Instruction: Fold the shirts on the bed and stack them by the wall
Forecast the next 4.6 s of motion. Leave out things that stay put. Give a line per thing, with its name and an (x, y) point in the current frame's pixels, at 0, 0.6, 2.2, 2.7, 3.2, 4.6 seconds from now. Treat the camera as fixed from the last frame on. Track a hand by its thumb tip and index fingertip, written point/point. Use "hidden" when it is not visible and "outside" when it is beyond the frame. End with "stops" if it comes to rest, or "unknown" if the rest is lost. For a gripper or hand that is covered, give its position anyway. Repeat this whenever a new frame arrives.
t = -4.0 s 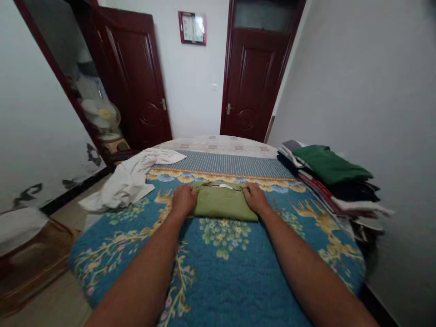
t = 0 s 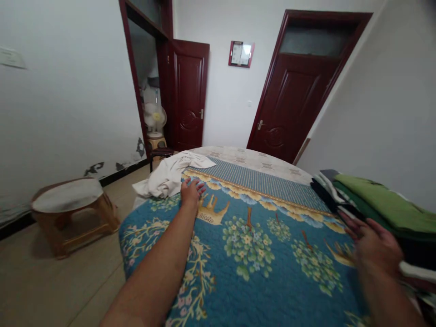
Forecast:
white T-shirt: (170, 173) (171, 171) (273, 216) (256, 208) (243, 206) (242, 199)
left hand: (198, 180)/(192, 178) (175, 183)/(167, 182) (228, 206)/(229, 204) (218, 196)/(217, 194) unknown

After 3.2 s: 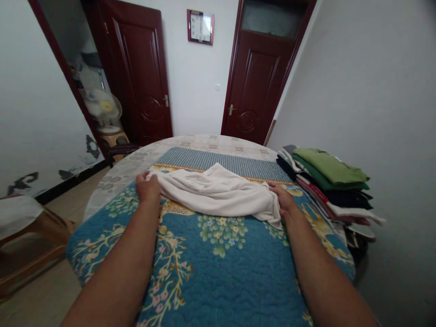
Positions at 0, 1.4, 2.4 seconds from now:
right hand: (268, 189)/(266, 184) (255, 189)/(260, 180) (246, 193)/(246, 198)

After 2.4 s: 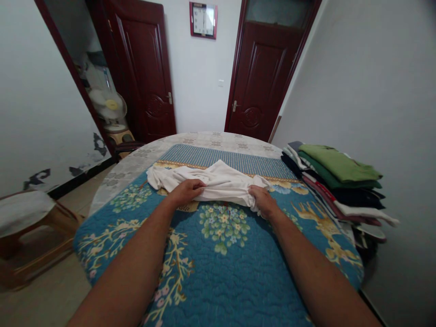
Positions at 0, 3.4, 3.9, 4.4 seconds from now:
white T-shirt: (215, 184) (222, 187) (224, 188) (225, 180)
left hand: (203, 192)/(205, 191) (179, 171)/(172, 165) (188, 196)/(186, 176) (169, 175)/(159, 165)
right hand: (249, 191)/(248, 195) (292, 181)/(295, 180) unknown

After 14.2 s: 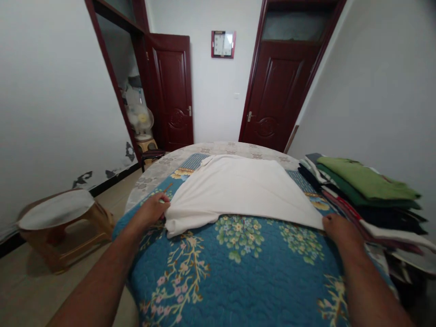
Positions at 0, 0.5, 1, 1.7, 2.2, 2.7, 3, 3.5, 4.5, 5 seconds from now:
left hand: (171, 206)/(170, 205) (180, 220)/(174, 214) (182, 236)/(186, 233) (188, 209)/(195, 195) (198, 215)/(199, 218) (199, 237)/(197, 241) (181, 212)/(178, 208) (182, 208)/(180, 203) (184, 210)/(183, 206) (204, 224)/(203, 228)

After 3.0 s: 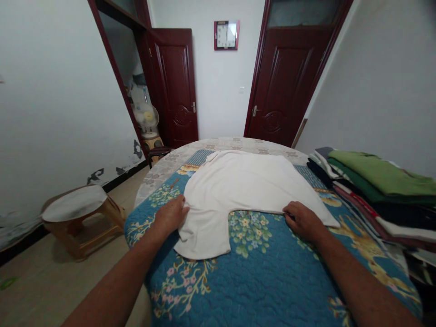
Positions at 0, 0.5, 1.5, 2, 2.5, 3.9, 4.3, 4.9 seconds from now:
left hand: (187, 207)/(185, 203) (189, 202)/(186, 198) (190, 204)/(189, 201) (210, 218)/(209, 223) (202, 207)/(201, 209) (183, 206)/(183, 204) (188, 199)/(188, 196) (221, 190)/(218, 181)
right hand: (286, 215)/(284, 216) (286, 215)/(284, 216) (292, 217)/(289, 214) (334, 217)/(329, 211) (330, 214)/(332, 210) (340, 231)/(337, 228) unknown

